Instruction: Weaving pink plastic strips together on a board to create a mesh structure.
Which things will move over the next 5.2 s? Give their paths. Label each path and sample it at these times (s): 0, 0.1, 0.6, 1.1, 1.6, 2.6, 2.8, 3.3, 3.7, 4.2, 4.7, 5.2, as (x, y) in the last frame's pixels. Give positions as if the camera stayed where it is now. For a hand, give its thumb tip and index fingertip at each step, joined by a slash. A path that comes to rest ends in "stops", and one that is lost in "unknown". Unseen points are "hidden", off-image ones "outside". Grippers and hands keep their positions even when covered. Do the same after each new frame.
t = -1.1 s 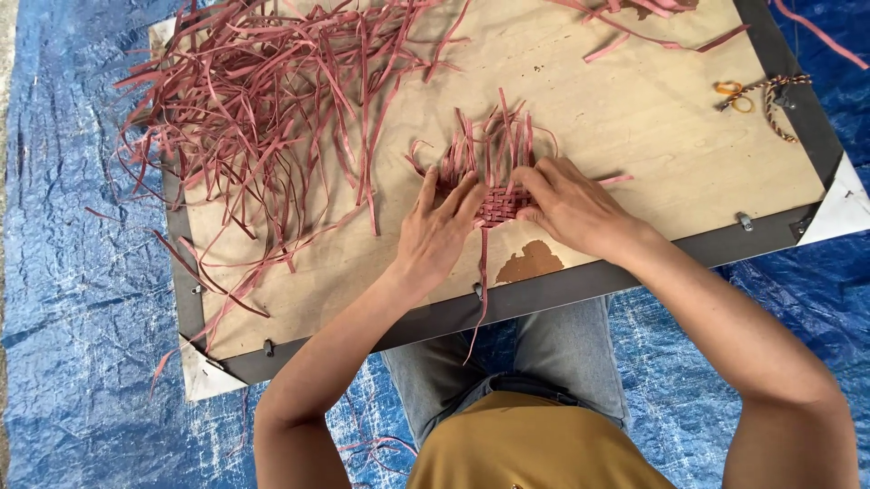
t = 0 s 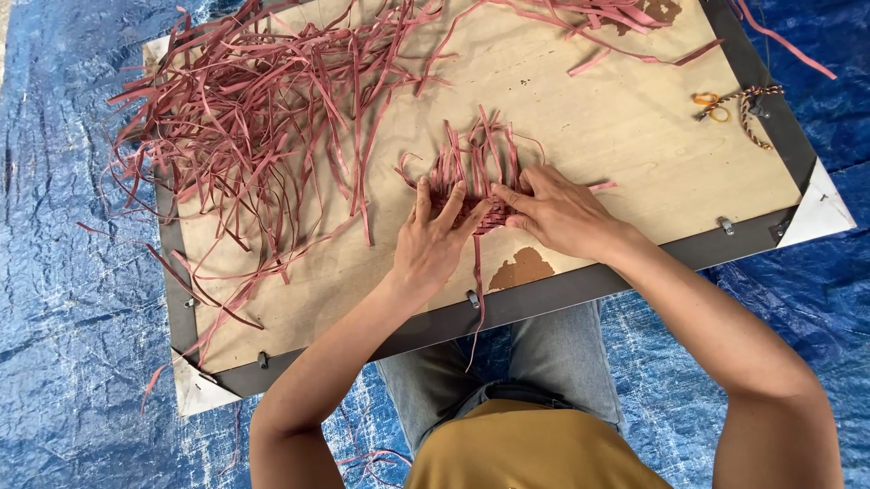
left hand: (446, 231)/(486, 202) (449, 231)/(487, 199) (456, 228)/(484, 198) (455, 229)/(485, 198) (452, 229)/(487, 196) (454, 231)/(487, 198) (453, 230)/(486, 197) (472, 229)/(443, 169) (452, 226)/(431, 178) (450, 224)/(434, 190) (450, 222)/(443, 196) (460, 228)/(447, 198)
right hand: (504, 221)/(491, 187) (503, 220)/(489, 187) (510, 222)/(504, 194) (516, 222)/(511, 196) (516, 217)/(516, 190) (523, 213)/(512, 200) (519, 216)/(515, 193) (523, 210)/(526, 192) (524, 210)/(527, 192) (525, 210)/(525, 193) (517, 204)/(513, 186) (517, 209)/(508, 190)

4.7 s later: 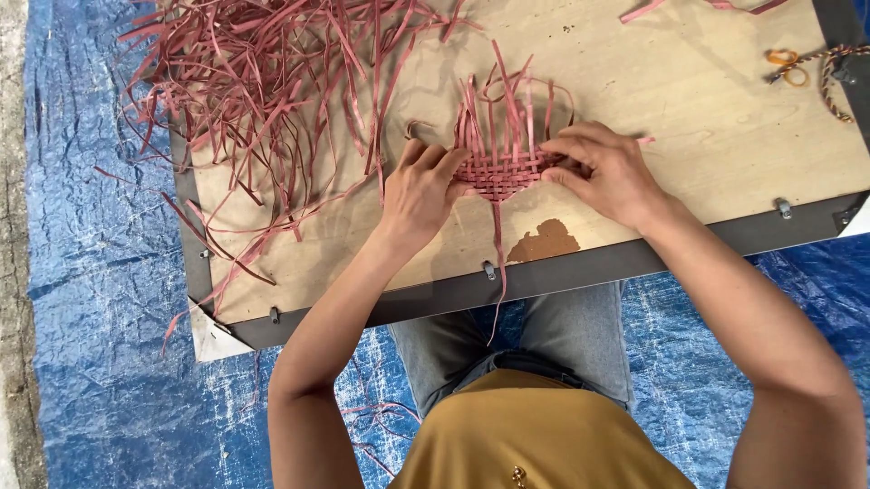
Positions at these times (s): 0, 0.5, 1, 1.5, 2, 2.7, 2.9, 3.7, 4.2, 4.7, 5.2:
left hand: (470, 189)/(464, 160) (480, 195)/(469, 162) (481, 195)/(479, 154) (482, 196)/(484, 160) (483, 197)/(482, 157) (491, 202)/(480, 162) (490, 204)/(479, 162) (497, 210)/(481, 157) (497, 205)/(503, 151) (495, 208)/(506, 153) (465, 179)/(515, 148)
right hand: (546, 173)/(543, 152) (545, 178)/(537, 156) (545, 180)/(524, 151) (545, 177)/(507, 152) (496, 218)/(506, 157) (504, 202)/(506, 149) (502, 204)/(501, 148) (516, 193)/(504, 153) (535, 188)/(523, 162) stops

